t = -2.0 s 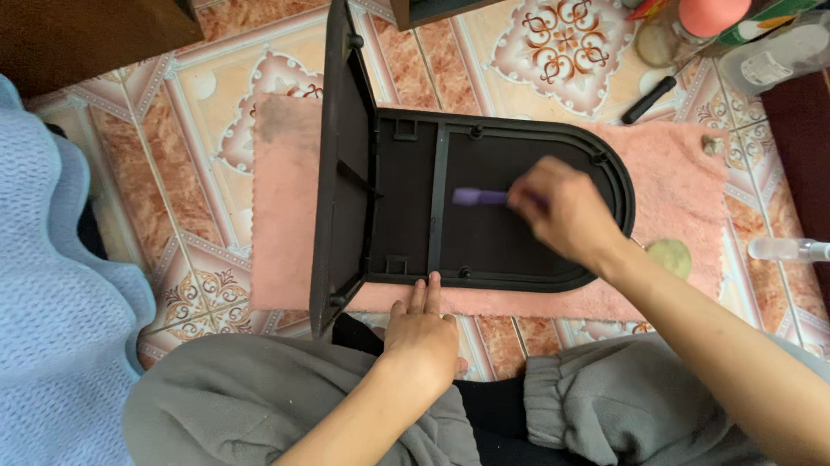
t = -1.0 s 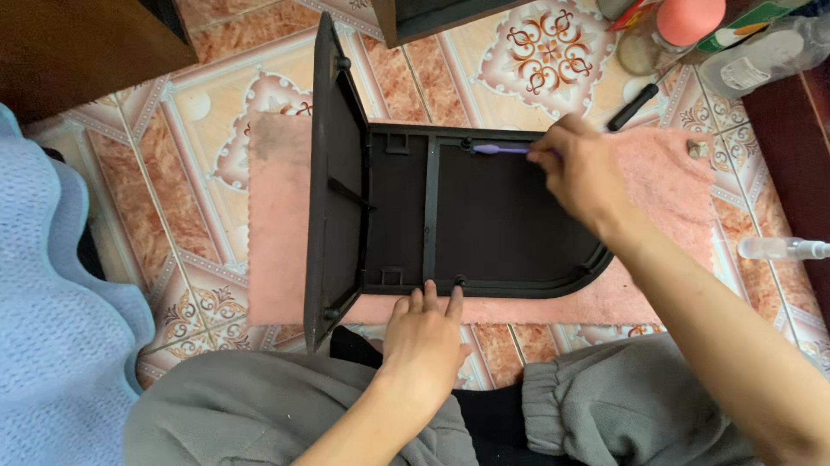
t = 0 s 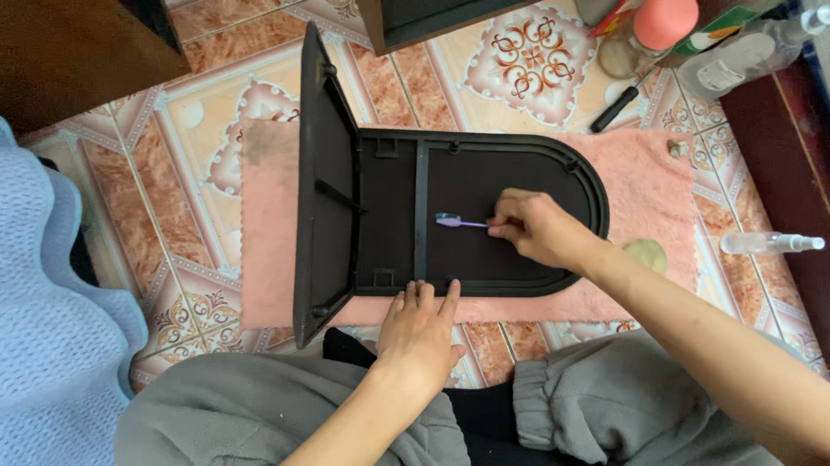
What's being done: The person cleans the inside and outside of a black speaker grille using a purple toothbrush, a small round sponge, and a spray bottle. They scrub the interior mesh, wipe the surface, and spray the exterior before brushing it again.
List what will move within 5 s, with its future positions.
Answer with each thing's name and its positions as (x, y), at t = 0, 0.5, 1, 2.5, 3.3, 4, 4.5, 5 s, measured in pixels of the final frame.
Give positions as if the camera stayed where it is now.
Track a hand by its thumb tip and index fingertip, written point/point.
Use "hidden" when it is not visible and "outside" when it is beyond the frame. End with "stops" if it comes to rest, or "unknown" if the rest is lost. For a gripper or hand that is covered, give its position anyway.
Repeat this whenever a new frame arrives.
purple toothbrush: (482, 225) (514, 179) (533, 171) (536, 251) (502, 279) (544, 275) (470, 271) (612, 200)
left hand: (464, 355)/(454, 286) (463, 351)/(453, 286) (462, 351)/(453, 286) (430, 319)/(435, 266) (413, 299)/(409, 266) (415, 303)/(412, 272) (414, 298)/(413, 270) (402, 291)/(413, 266)
right hand: (506, 223)/(502, 227) (519, 200)/(520, 207) (535, 192)/(532, 191) (550, 265)/(561, 264) (514, 286)/(518, 284) (556, 281)/(557, 278) (480, 272)/(478, 269) (623, 216)/(621, 213)

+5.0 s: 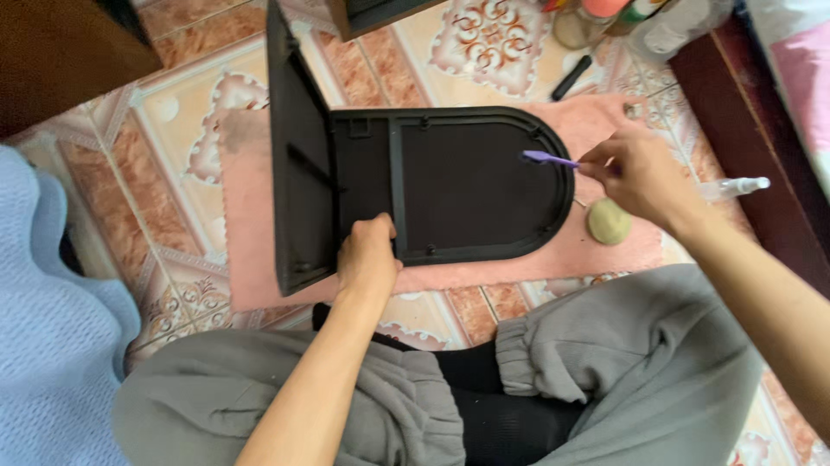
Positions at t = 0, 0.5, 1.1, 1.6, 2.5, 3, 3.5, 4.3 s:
purple toothbrush: (571, 163) (522, 175) (523, 174) (497, 300) (495, 319) (512, 276) (510, 201) (514, 165)
small clear spray bottle: (730, 188) (738, 169) (747, 147) (551, 153) (636, 200) (694, 215) (713, 240) (713, 240)
left hand: (382, 263)/(392, 241) (406, 265)/(395, 237) (498, 183)/(497, 173) (458, 301)/(451, 300) (463, 317)/(460, 308) (481, 286)/(478, 279) (453, 256)/(436, 212) (418, 272)/(407, 213)
right hand: (582, 177)/(581, 176) (682, 169)/(707, 147) (731, 157)/(778, 111) (538, 179)/(536, 130) (610, 227)/(621, 173) (678, 228)/(687, 189) (515, 220)/(513, 216) (515, 188)/(514, 189)

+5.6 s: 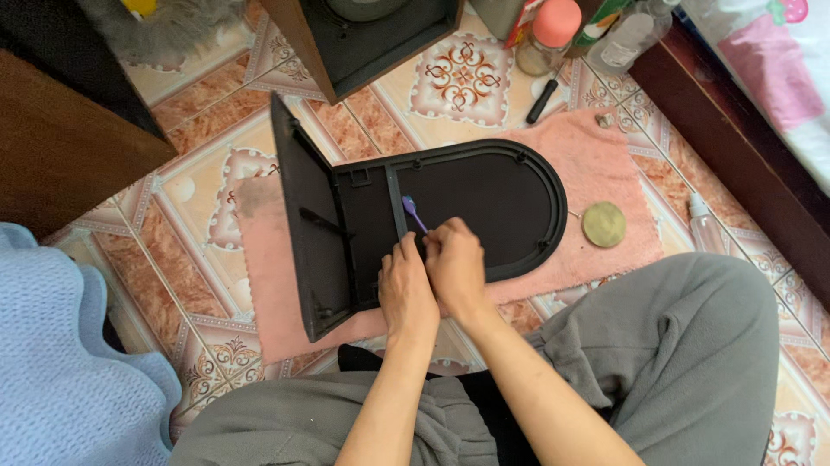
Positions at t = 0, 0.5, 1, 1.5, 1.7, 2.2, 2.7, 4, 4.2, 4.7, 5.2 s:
purple toothbrush: (423, 227) (432, 233) (454, 246) (475, 243) (464, 255) (446, 278) (495, 254) (529, 247) (546, 168) (568, 170) (576, 209)
left hand: (416, 272)/(412, 245) (430, 292)/(406, 239) (430, 296)/(405, 236) (437, 302)/(405, 235) (434, 298)/(405, 235) (434, 299)/(405, 235) (438, 301)/(405, 235) (444, 300)/(410, 236) stops
right hand: (438, 241)/(436, 242) (448, 251)/(444, 249) (464, 268)/(460, 268) (463, 292)/(473, 275) (479, 281)/(475, 276) (464, 306)/(460, 296) (509, 247)/(512, 247) (548, 237)/(536, 240) (563, 180)/(556, 180) (600, 183)/(583, 181) (609, 195)/(591, 199)

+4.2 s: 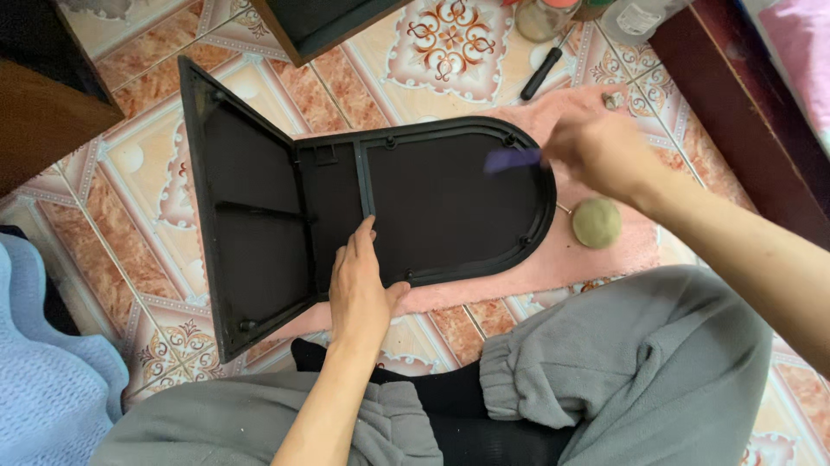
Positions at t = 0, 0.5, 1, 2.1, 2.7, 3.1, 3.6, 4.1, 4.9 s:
purple toothbrush: (532, 157) (560, 161) (566, 207) (681, 185) (619, 184) stops
small round green sponge: (595, 221) (595, 221) (595, 221) (595, 221) (596, 225) (601, 209) (579, 217) (607, 182) (414, 266)
left hand: (404, 298)/(371, 224) (405, 298)/(372, 227) (408, 299)/(375, 227) (417, 301)/(396, 251) (403, 299)/(392, 287) (409, 301)/(392, 287) (415, 300)/(397, 273) (418, 291)/(402, 268) (419, 246)/(420, 228)
right hand: (552, 171)/(545, 170) (594, 176)/(576, 172) (602, 192)/(582, 195) (664, 193)/(668, 189) (590, 265)/(581, 201) (605, 225)/(602, 207) (581, 249)/(590, 207) (636, 188)/(625, 187) (442, 256)/(453, 273)

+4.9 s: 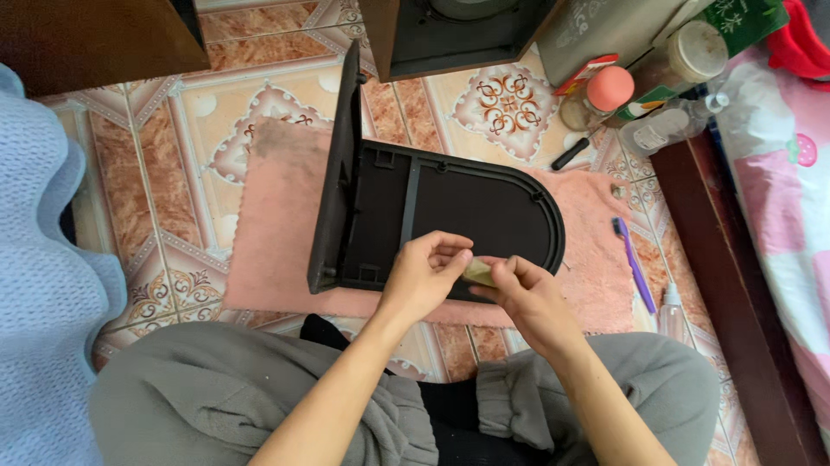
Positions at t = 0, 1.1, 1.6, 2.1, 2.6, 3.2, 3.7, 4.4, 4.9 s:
small round green sponge: (479, 271) (459, 179) (484, 177) (539, 203) (544, 207) hidden hidden (450, 272) (501, 291)
left hand: (469, 260)/(470, 246) (442, 260)/(428, 233) (446, 283)/(418, 238) (441, 320)/(417, 240) (425, 312)/(418, 235) (430, 309)/(416, 233) (430, 309)/(417, 229) (412, 301)/(419, 225) (501, 320)/(490, 276)
right hand: (491, 272)/(492, 290) (461, 198)/(458, 182) (483, 202)/(483, 184) (538, 223)/(543, 211) (548, 225)/(542, 210) (544, 287)/(550, 286) (518, 304)/(527, 293) (449, 281)/(445, 276) (508, 287)/(491, 284)

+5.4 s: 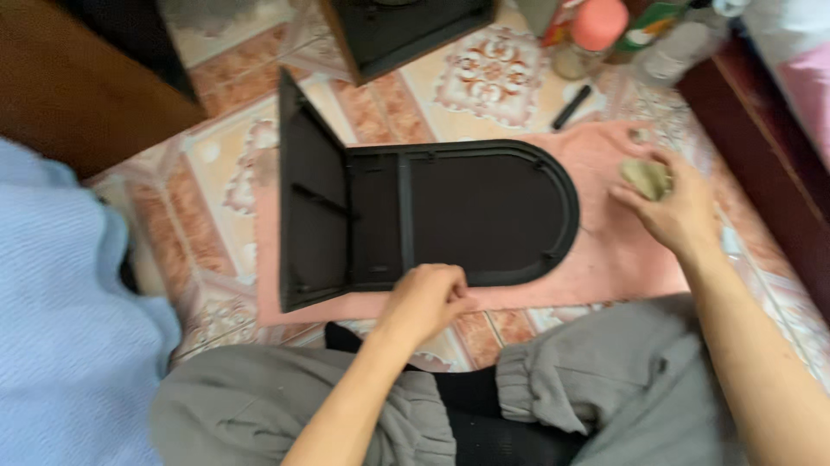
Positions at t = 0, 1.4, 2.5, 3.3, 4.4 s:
black speaker grille: (405, 212) (390, 158) (376, 202) (253, 190) (418, 210)
small clear spray bottle: (730, 263) (730, 263) (730, 263) hidden (645, 266)
left hand: (469, 310)/(461, 304) (179, 252)/(156, 238) (85, 283)/(167, 200) (295, 357)/(305, 261) (392, 291)/(411, 226)
right hand: (610, 201)/(642, 167) (632, 231)/(659, 206) (564, 354)/(557, 351) (679, 316)/(677, 302) (630, 304)/(677, 232)

